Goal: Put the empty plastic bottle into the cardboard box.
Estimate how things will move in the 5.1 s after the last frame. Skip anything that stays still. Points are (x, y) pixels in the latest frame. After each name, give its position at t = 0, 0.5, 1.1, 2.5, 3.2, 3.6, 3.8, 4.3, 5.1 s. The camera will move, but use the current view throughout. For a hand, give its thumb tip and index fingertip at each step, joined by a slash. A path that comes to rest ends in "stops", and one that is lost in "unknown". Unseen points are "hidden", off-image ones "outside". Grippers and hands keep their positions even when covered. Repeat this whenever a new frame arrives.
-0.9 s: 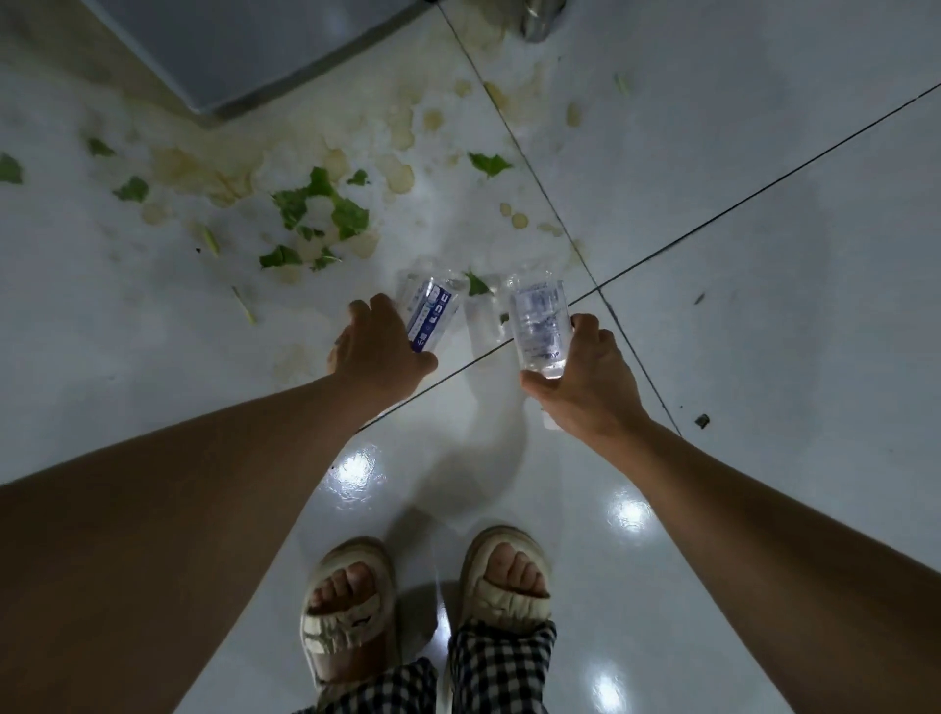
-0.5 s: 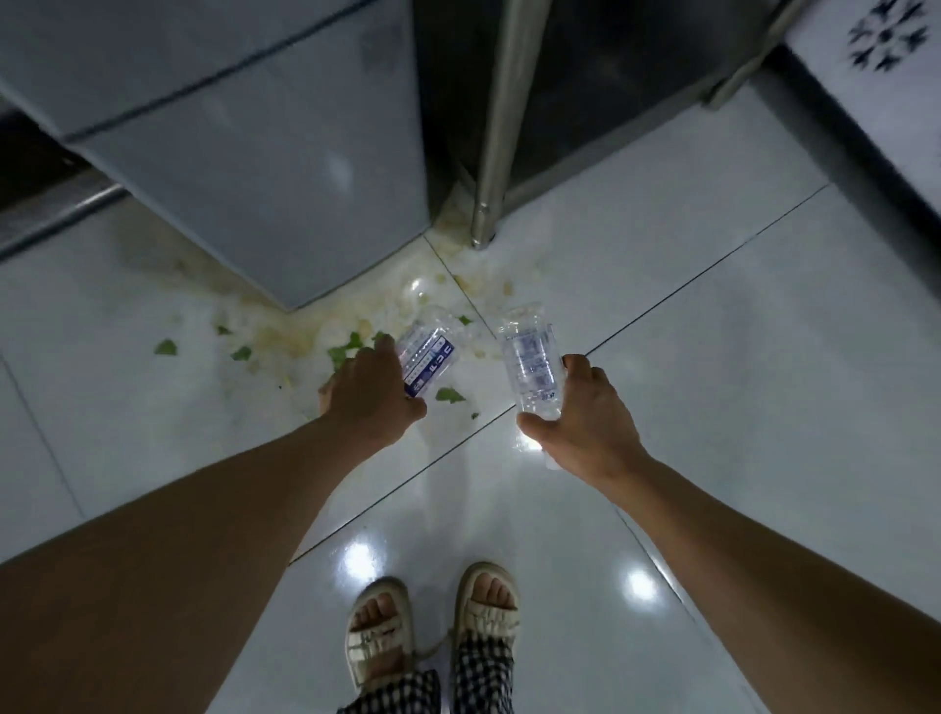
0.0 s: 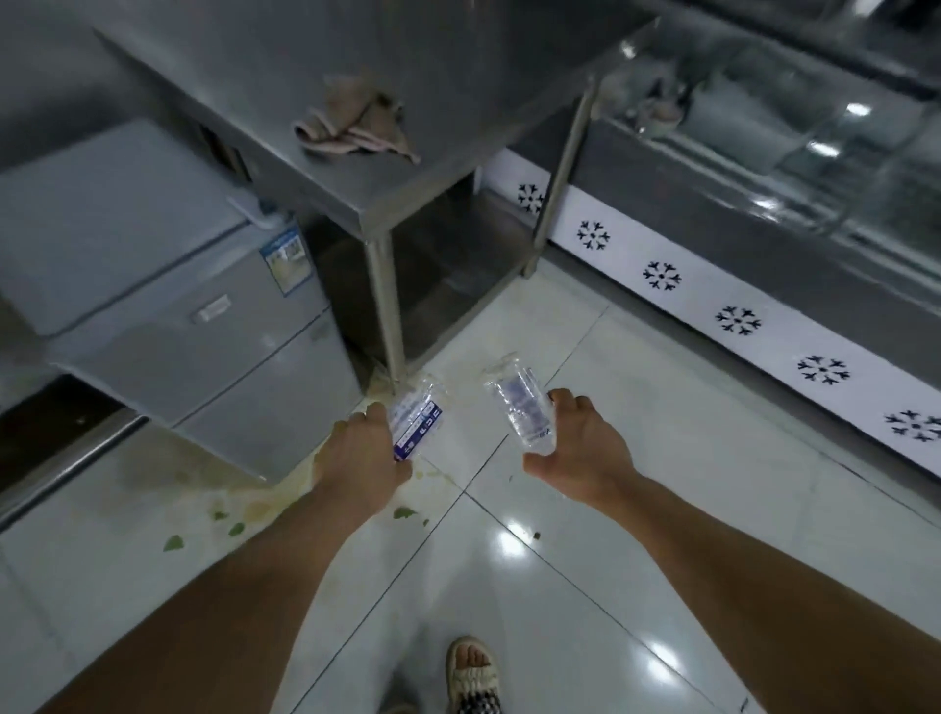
clear plastic bottle with blue label: (413, 420) (627, 426) outside hidden hidden hidden hidden outside outside
clear plastic bottle with pale printed label: (523, 408) (876, 513) hidden hidden hidden hidden hidden outside outside
left hand: (411, 456)/(382, 412) (597, 486)/(585, 386) outside unknown
right hand: (522, 454)/(549, 405) (849, 607)/outside unknown

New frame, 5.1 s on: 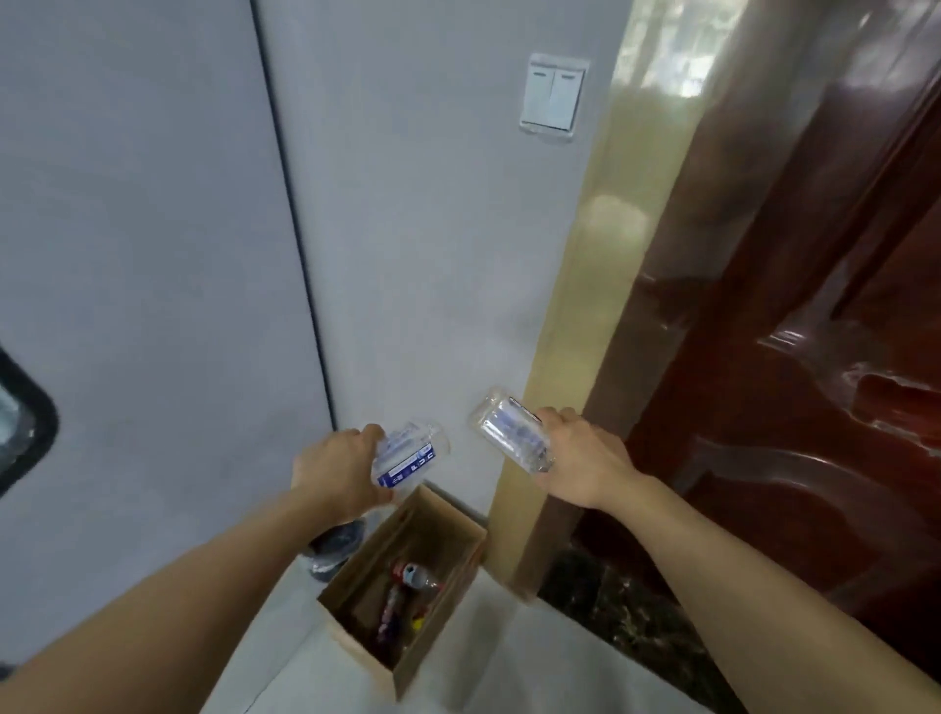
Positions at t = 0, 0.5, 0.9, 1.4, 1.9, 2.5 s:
clear plastic bottle with blue label: (406, 455) (383, 489) (364, 515) (389, 543) (386, 582) (395, 588)
clear plastic bottle with pale printed label: (513, 431) (461, 428) (428, 451) (430, 501) (411, 549) (410, 556)
left hand: (395, 487)/(378, 434) (394, 519)/(347, 485) (376, 534)/(333, 520) (406, 552)/(372, 557) (399, 592)/(373, 597) (402, 593)/(376, 595)
right hand: (536, 465)/(536, 421) (490, 447)/(470, 409) (457, 462)/(437, 435) (454, 503)/(435, 488) (426, 558)/(417, 536) (429, 569)/(416, 548)

